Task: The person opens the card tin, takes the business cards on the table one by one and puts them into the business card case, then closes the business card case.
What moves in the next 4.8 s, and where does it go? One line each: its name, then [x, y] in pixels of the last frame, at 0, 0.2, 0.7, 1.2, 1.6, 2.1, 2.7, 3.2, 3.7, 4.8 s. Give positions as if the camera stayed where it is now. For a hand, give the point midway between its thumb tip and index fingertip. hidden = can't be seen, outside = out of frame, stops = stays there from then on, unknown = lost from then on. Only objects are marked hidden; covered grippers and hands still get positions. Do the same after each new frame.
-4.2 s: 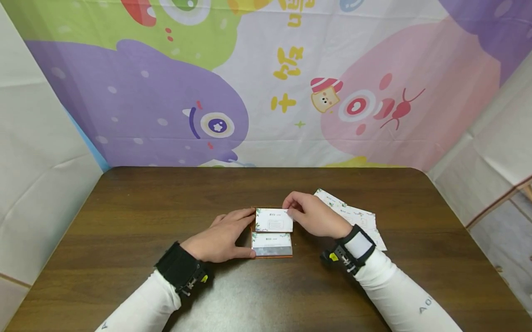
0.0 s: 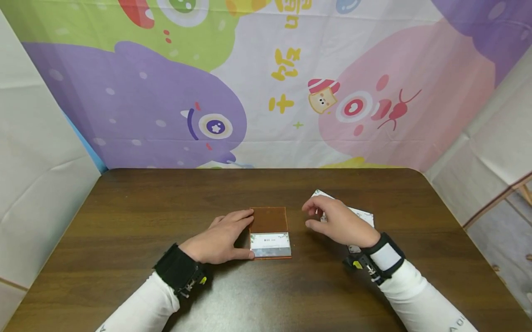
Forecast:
white floral business card: [341, 216] [341, 216] [341, 216] [341, 216] [341, 216] [342, 217] [342, 217] [338, 214] [322, 208] [285, 212]
right hand: [301, 216] [311, 213] [329, 209] [340, 210] [345, 213] [346, 216] [348, 210] [344, 206] [330, 201] [295, 203]

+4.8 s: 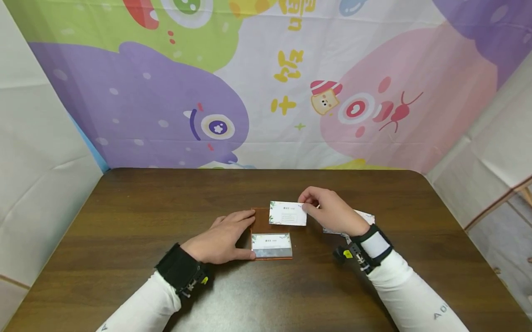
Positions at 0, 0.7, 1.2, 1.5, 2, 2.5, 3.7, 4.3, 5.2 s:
white floral business card: [288, 213] [273, 221] [271, 227] [271, 229] [271, 234] [271, 237] stops
right hand: [297, 203] [283, 209] [280, 214] [280, 216] [279, 220] [280, 224] [280, 231] [279, 232] [289, 225]

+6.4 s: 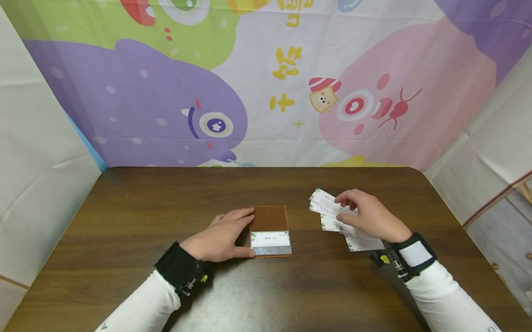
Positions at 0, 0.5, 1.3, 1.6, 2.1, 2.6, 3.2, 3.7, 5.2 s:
white floral business card: [349, 213] [349, 213] [358, 217] [358, 216] [357, 215] [351, 210] [334, 203] [317, 203] [276, 216]
right hand: [330, 208] [348, 209] [358, 217] [360, 215] [362, 208] [357, 202] [340, 197] [325, 195] [286, 204]

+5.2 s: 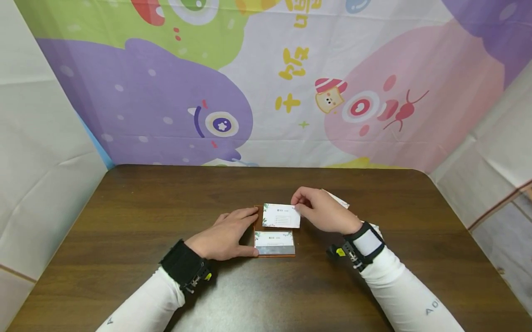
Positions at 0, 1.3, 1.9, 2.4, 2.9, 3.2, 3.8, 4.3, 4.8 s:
white floral business card: [281, 216] [274, 233] [274, 238] stops
right hand: [291, 204] [282, 219] [281, 224] [281, 226] [281, 228] [281, 228] [285, 221] [298, 211] [312, 204]

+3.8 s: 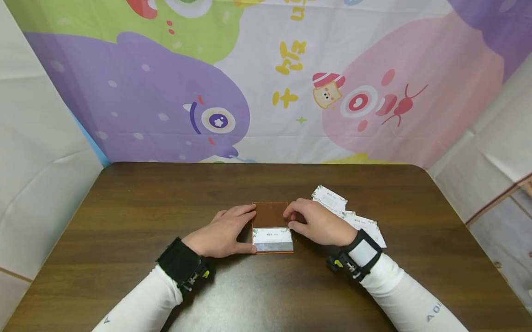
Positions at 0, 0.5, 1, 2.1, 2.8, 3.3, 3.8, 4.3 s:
white floral business card: [330, 198] [330, 198] [330, 198] [330, 198] [328, 196] [326, 194] [320, 192] [307, 192]
right hand: [283, 219] [296, 208] [310, 201] [330, 199] [331, 200] [333, 191] [330, 187] [318, 187]

